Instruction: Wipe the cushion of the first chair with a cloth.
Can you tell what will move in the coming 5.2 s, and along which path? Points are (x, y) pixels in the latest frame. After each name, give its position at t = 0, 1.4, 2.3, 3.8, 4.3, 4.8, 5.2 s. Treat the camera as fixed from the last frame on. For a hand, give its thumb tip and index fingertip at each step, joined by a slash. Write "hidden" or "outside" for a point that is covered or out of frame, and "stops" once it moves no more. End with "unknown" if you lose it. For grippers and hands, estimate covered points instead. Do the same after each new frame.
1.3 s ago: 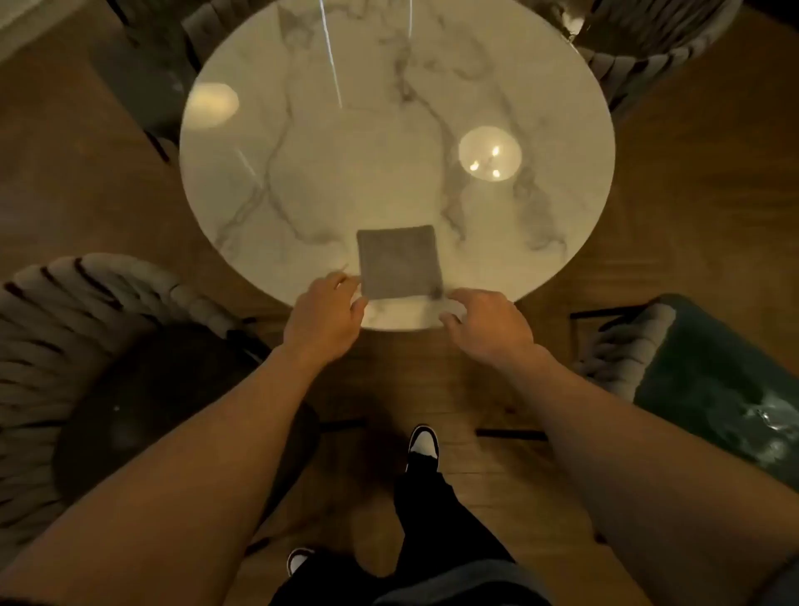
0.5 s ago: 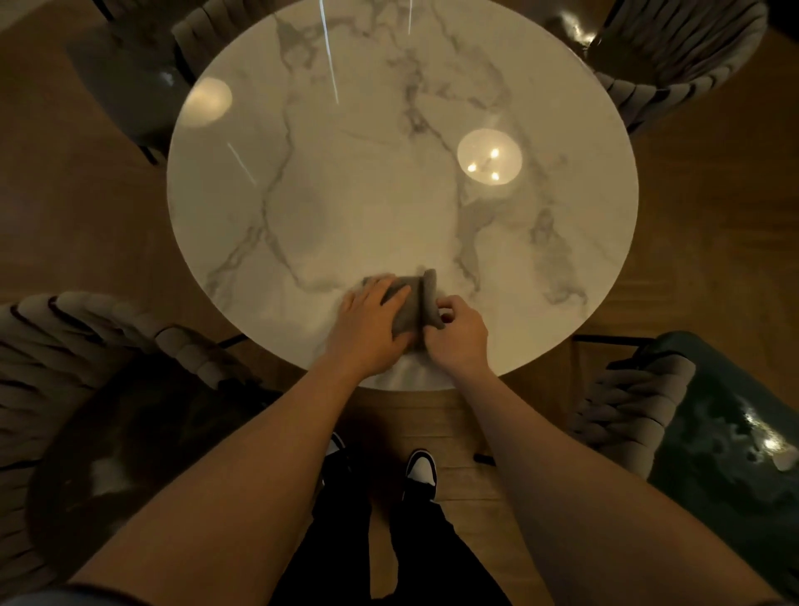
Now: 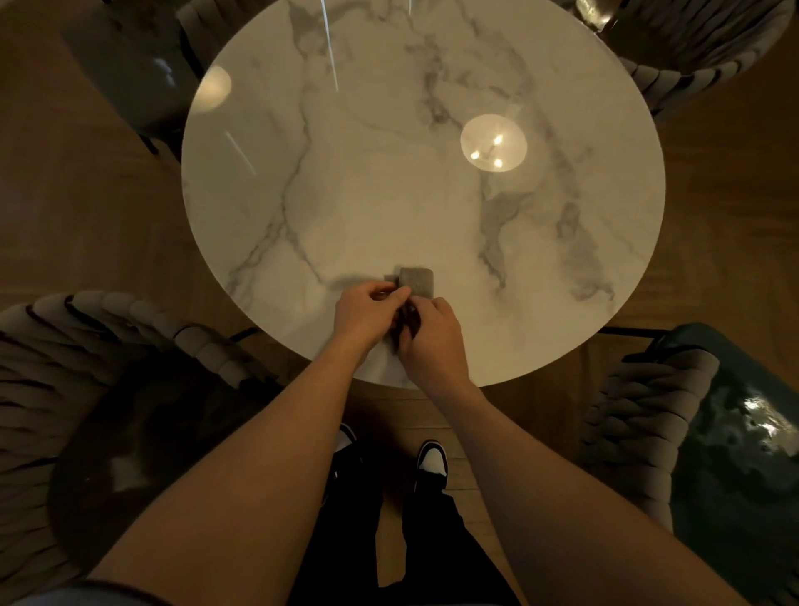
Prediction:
small gray cloth: (411, 295) (403, 318) (319, 512) outside (276, 542) (325, 472) (269, 536)
left hand: (406, 287)/(400, 285) (391, 283)/(383, 290) (312, 494)/(316, 476) outside (286, 545)/(273, 537) (328, 477)/(323, 464) (267, 541)/(266, 534)
right hand: (408, 323)/(406, 301) (409, 323)/(411, 314) (314, 482)/(317, 480) (301, 467)/(310, 464) (300, 467)/(316, 444) (310, 452)/(318, 456) (304, 478)/(313, 445)

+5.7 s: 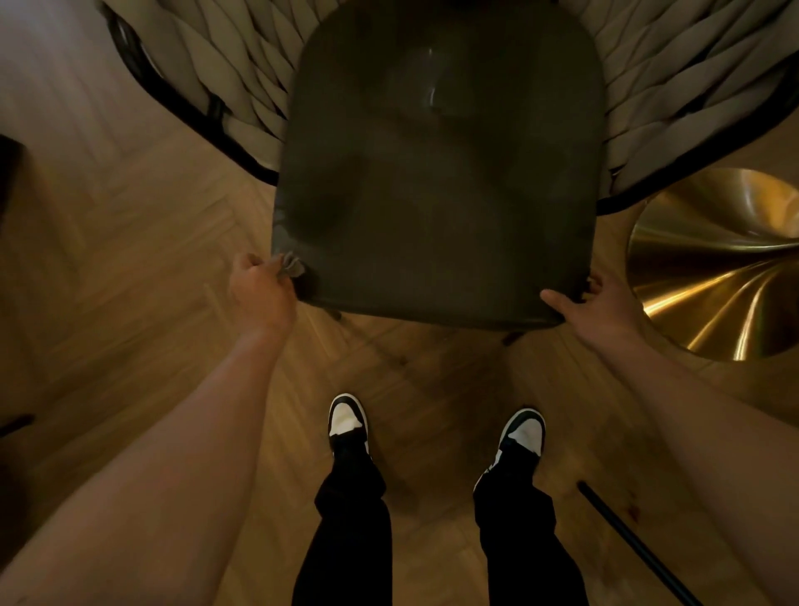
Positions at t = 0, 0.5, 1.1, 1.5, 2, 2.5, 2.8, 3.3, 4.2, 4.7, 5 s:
small gray cloth: (290, 265) (302, 264) (519, 275) (584, 289) (460, 257) (314, 246) (267, 244) (298, 236) (580, 264) (444, 240) (352, 230)
left hand: (279, 270)/(278, 273) (300, 281)/(298, 268) (514, 290)/(511, 270) (571, 324)/(578, 282) (440, 284)/(451, 251) (304, 275)/(308, 252) (254, 262)/(256, 254) (294, 259)/(298, 242) (579, 289)/(578, 262) (426, 269)/(436, 235) (338, 258)/(344, 231)
right hand: (541, 291)/(577, 269) (597, 246)/(587, 262) (620, 242)/(582, 274) (636, 253)/(582, 280) (563, 261)/(583, 249) (555, 268)/(584, 249) (556, 270)/(582, 249) (600, 222)/(584, 242) (614, 234)/(583, 261) (550, 240)/(581, 224) (542, 244)/(582, 224)

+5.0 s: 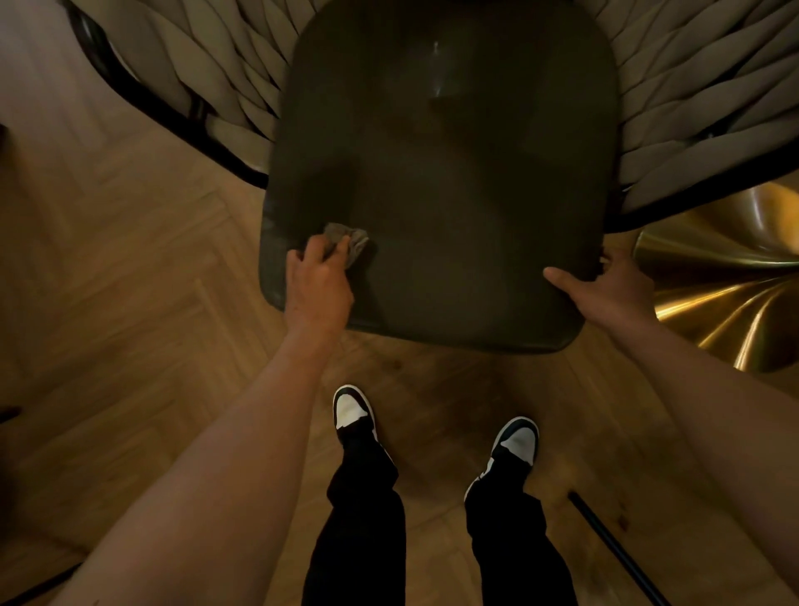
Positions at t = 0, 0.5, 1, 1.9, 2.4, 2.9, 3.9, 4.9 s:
small gray cloth: (346, 241) (266, 225) (408, 237) (543, 260) (356, 227) (254, 205) (516, 234) (442, 210)
left hand: (330, 271)/(337, 242) (263, 248)/(271, 227) (398, 269)/(402, 239) (529, 279)/(539, 248) (337, 253)/(347, 223) (250, 229)/(255, 212) (513, 262)/(512, 230) (430, 239)/(435, 196)
right hand: (546, 266)/(589, 244) (550, 267)/(588, 250) (643, 224)/(593, 261) (565, 256)/(587, 251) (544, 261)/(589, 242) (544, 259)/(589, 241) (654, 200)/(596, 237) (554, 220)/(600, 209)

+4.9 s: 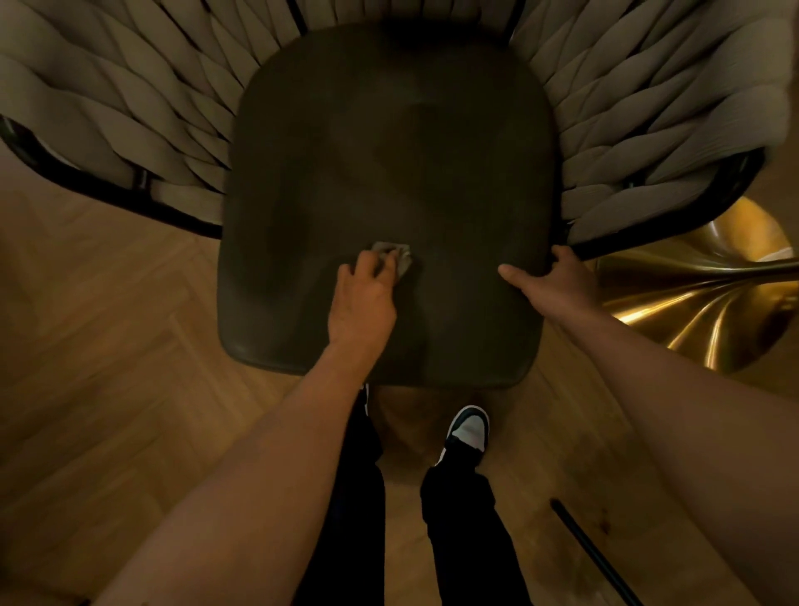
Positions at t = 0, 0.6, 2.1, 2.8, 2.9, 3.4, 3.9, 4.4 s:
small gray cloth: (393, 257) (237, 236) (538, 254) (379, 226) (352, 221) (230, 204) (308, 203) (511, 218)
left hand: (383, 286)/(386, 244) (225, 270)/(226, 240) (544, 285)/(550, 257) (365, 253)/(373, 217) (338, 251)/(345, 216) (227, 243)/(214, 204) (310, 224)/(310, 204) (502, 248)/(504, 210)
right hand: (501, 262)/(547, 245) (498, 270)/(547, 247) (575, 214)/(538, 255) (496, 243)/(542, 224) (493, 244)/(542, 224) (500, 238)/(545, 222) (564, 192)/(561, 223) (584, 179)/(550, 227)

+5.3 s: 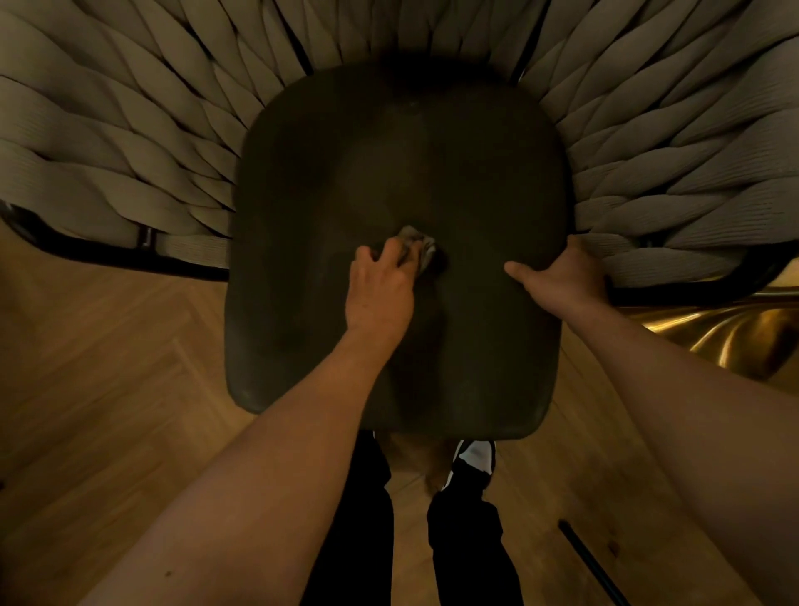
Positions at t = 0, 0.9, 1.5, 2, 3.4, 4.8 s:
small gray cloth: (419, 247) (244, 225) (438, 228) (550, 240) (242, 194) (552, 213)
left hand: (398, 280)/(411, 235) (242, 252)/(239, 225) (427, 258)/(432, 218) (563, 287)/(571, 242) (237, 226)/(237, 202) (557, 263)/(565, 218)
right hand: (507, 260)/(555, 237) (516, 254)/(566, 233) (582, 212)/(574, 235) (579, 205)/(554, 231) (500, 243)/(568, 210) (576, 182)/(555, 210)

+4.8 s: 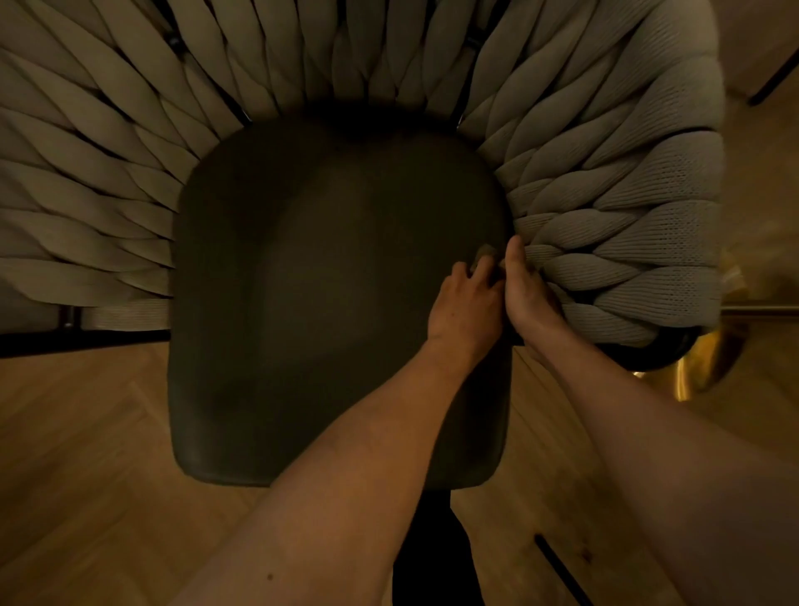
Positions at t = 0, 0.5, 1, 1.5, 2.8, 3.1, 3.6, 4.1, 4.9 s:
small gray cloth: (494, 260) (376, 252) (214, 240) (210, 227) (478, 239) (388, 226) (227, 217) (200, 204) (473, 205)
left hand: (501, 309)/(507, 264) (359, 277)/(367, 247) (191, 284)/(200, 251) (211, 257)/(206, 235) (466, 267)/(478, 227) (373, 250)/(382, 212) (208, 254)/(220, 225) (195, 232)/(186, 199) (466, 232)/(463, 187)
right hand: (512, 234)/(499, 254) (445, 249)/(503, 232) (446, 256)/(505, 231) (503, 202)/(509, 234) (493, 213)/(510, 217) (453, 219)/(502, 200) (442, 227)/(510, 194) (454, 200)/(507, 193) (508, 173)/(511, 209)

